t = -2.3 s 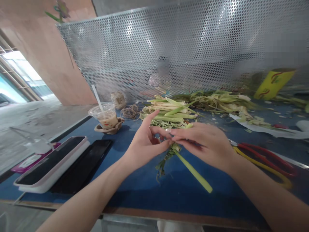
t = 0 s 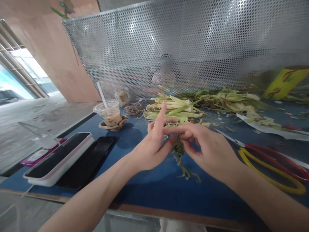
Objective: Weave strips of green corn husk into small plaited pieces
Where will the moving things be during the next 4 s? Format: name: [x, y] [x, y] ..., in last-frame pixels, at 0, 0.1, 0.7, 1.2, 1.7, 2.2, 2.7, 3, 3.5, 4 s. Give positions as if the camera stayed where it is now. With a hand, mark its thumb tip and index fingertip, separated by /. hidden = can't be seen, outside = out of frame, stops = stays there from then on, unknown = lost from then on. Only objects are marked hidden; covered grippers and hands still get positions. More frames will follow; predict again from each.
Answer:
plaited green corn husk piece: [179, 148] [180, 146] [179, 153] [181, 152] [183, 149] [183, 151] [174, 143] [174, 143] [178, 140] [181, 146]
left hand: [173, 138]/[174, 103] [173, 138]/[178, 107] [173, 141]/[171, 108] [176, 142]/[173, 105] [171, 139]/[194, 122] [171, 144]/[187, 131] [172, 132]/[167, 115] [170, 133]/[171, 119] [169, 137]/[175, 135] [178, 142]/[188, 130]
right hand: [188, 138]/[177, 128] [188, 137]/[178, 124] [183, 144]/[174, 141] [185, 143]/[177, 133] [186, 141]/[184, 133] [185, 143]/[188, 135] [179, 144]/[171, 134] [183, 132]/[176, 140] [184, 135]/[183, 140] [185, 135]/[187, 146]

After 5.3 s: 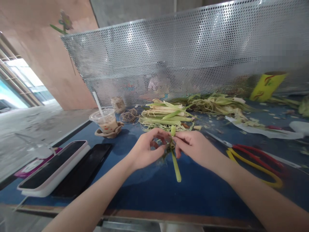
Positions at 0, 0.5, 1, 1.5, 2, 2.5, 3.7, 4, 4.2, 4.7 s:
left hand: [167, 145]/[171, 138] [171, 144]/[171, 142] [169, 142]/[172, 145] [168, 142]/[170, 144] [168, 145]/[169, 148] [167, 146]/[168, 148] [169, 145]/[166, 150] [168, 143]/[166, 152] [169, 139]/[163, 151] [171, 147]/[170, 137]
right hand: [173, 139]/[178, 156] [174, 138]/[180, 156] [173, 138]/[178, 155] [174, 138]/[181, 152] [173, 142]/[178, 153] [173, 138]/[178, 152] [176, 136]/[178, 145] [173, 141]/[172, 144] [173, 143]/[171, 144] [174, 146]/[174, 145]

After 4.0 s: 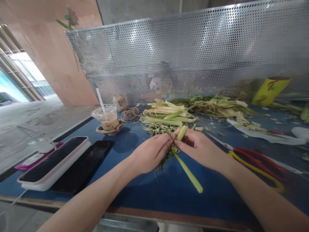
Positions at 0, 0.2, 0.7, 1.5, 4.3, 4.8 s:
scissors with red and yellow handles: [244, 156] [244, 156] [244, 156] [244, 156] [210, 146] [208, 147]
left hand: [170, 142]/[168, 151] [171, 138]/[165, 150] [174, 147]/[173, 136] [170, 143]/[171, 144] [174, 147]/[175, 148] [172, 148]/[175, 147]
right hand: [175, 141]/[175, 143] [175, 143]/[173, 143] [176, 146]/[176, 145] [176, 145]/[176, 145] [214, 148]/[221, 147] unknown

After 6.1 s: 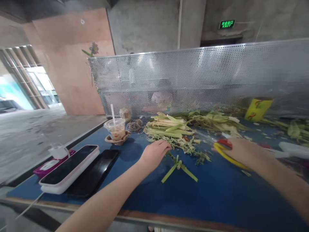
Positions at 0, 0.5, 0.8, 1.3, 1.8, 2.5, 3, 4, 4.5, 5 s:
plaited green corn husk piece: [178, 164] [178, 164] [178, 164] [178, 164] [178, 164] [173, 158] [173, 147] [175, 141] [175, 134] [178, 132]
scissors with red and yellow handles: [222, 146] [261, 138] [265, 140] [252, 137] [239, 142] [230, 158] [239, 159] stops
left hand: [168, 147]/[170, 149] [197, 143]/[197, 144] [223, 136]/[221, 135] [240, 137]/[238, 123] [213, 148]/[213, 126] [173, 160]/[181, 152] [170, 149]/[175, 140] [175, 147]/[172, 147] [172, 140]/[172, 147] [171, 140]/[174, 149]
right hand: [215, 146]/[227, 151] [251, 135]/[258, 143] [254, 136]/[256, 142] [249, 139]/[252, 140] [230, 141]/[234, 139] [221, 153]/[227, 147] [178, 148]/[179, 149] [182, 145]/[182, 140] [186, 142]/[185, 140] [189, 138]/[188, 139]

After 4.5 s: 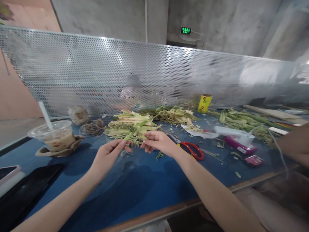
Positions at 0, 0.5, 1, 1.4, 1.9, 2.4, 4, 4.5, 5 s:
plaited green corn husk piece: [135, 134] [137, 131] [139, 131] [139, 129] [141, 137] [139, 138] [137, 149] [136, 147] [134, 146]
scissors with red and yellow handles: [186, 147] [186, 147] [186, 147] [186, 147] [186, 147] [186, 147] [181, 148] [177, 151] [172, 155]
left hand: [128, 141]/[130, 148] [128, 142]/[133, 150] [132, 145]/[136, 144] [132, 146]/[136, 146] [134, 150]/[136, 159] [113, 138]/[110, 129] [135, 150]/[137, 144] [133, 149]/[135, 143] [131, 147]/[133, 143]
right hand: [142, 141]/[143, 139] [146, 136]/[146, 137] [145, 138]/[145, 138] [147, 134]/[143, 141] [144, 148]/[140, 153] [144, 140]/[141, 142] [186, 153]/[187, 152] unknown

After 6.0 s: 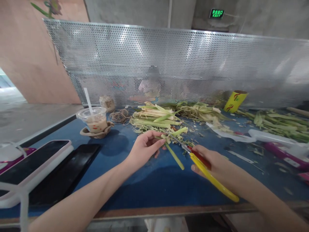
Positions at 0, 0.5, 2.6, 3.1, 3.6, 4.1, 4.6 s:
plaited green corn husk piece: [167, 139] [166, 139] [164, 128] [163, 127] [163, 126] [164, 126] [165, 128]
scissors with red and yellow handles: [197, 159] [196, 159] [205, 152] [197, 159] [196, 159] [196, 159] [198, 160]
left hand: [167, 140]/[163, 138] [167, 141]/[163, 138] [164, 128]/[159, 129] [162, 129]/[156, 127] [162, 129]/[158, 127] stops
right hand: [188, 166]/[192, 161] [188, 167]/[191, 162] [200, 144]/[198, 152] [189, 164]/[193, 163] unknown

